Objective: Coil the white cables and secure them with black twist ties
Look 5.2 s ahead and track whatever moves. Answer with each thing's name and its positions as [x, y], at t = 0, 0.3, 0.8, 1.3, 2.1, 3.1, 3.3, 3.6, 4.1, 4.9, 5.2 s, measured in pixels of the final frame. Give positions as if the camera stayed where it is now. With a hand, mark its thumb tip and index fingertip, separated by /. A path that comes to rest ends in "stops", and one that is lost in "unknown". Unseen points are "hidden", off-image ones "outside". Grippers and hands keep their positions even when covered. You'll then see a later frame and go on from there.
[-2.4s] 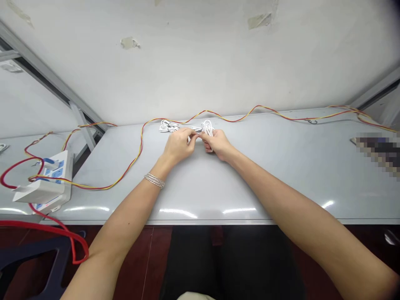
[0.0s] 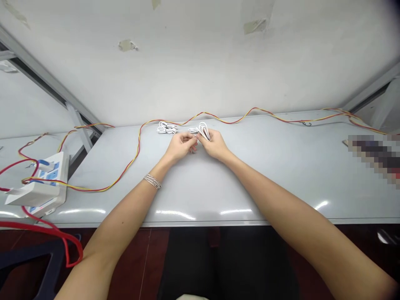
coiled white cable: [205, 133] [207, 132] [206, 134] [202, 137] [203, 137] [200, 140] [205, 137] [213, 131] [204, 137] stops
black twist tie: [197, 138] [197, 137] [196, 137] [194, 139] [194, 141] [193, 144] [195, 142] [190, 138] [190, 134] [189, 130] [188, 130]
left hand: [201, 138]/[196, 143] [201, 139]/[196, 141] [196, 140]/[194, 141] [194, 141]/[193, 142] [197, 144]/[195, 145] [193, 145]/[192, 148] [193, 144]/[192, 145] [195, 141]/[191, 141] [193, 133]/[190, 133] stops
right hand: [196, 136]/[200, 140] [195, 134]/[203, 139] [194, 135]/[203, 139] [195, 139]/[200, 143] [194, 139]/[198, 145] [199, 146]/[200, 147] [199, 141]/[202, 143] [201, 129]/[206, 137] [188, 142]/[193, 144] [193, 142]/[194, 142] [193, 139]/[195, 141]

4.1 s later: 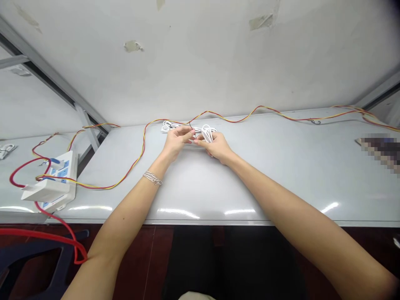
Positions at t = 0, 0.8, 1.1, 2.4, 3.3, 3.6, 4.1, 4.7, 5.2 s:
left hand: [197, 132]/[194, 132] [197, 131]/[194, 132] [195, 131]/[193, 132] [197, 132]/[193, 132] [194, 131]/[191, 131] [193, 130]/[191, 132] [195, 130]/[192, 131] [195, 130]/[193, 131] [190, 128]/[188, 129]
right hand: [192, 141]/[197, 143] [197, 141]/[198, 141] [197, 138]/[199, 140] [197, 143]/[198, 144] [197, 140]/[199, 140] [205, 139]/[201, 140] [200, 137]/[202, 140] [197, 142]/[198, 138] [196, 135]/[199, 138]

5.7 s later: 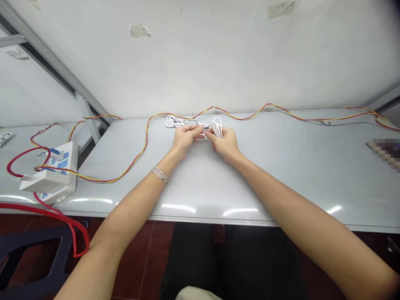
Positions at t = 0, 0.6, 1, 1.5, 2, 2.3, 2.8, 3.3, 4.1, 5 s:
coiled white cable: [218, 130] [216, 131] [216, 130] [223, 127] [227, 125] [228, 127] [227, 128] [225, 126] [217, 130] [217, 131]
black twist tie: [198, 125] [198, 126] [198, 125] [204, 127] [210, 135] [212, 133] [212, 133] [213, 134] [208, 132] [206, 134]
left hand: [206, 127]/[202, 129] [207, 127]/[203, 130] [208, 127]/[203, 130] [211, 131]/[206, 135] [215, 139]/[213, 140] [217, 139]/[214, 138] [216, 140]/[215, 136] [215, 142]/[214, 140] [213, 132]/[210, 133] [210, 131]/[207, 134]
right hand: [205, 132]/[207, 135] [201, 134]/[204, 138] [204, 133]/[205, 137] [206, 127]/[208, 128] [210, 124]/[213, 127] [212, 124]/[216, 128] [212, 130]/[215, 130] [214, 128]/[215, 130] [208, 133]/[208, 137] [208, 132]/[205, 136]

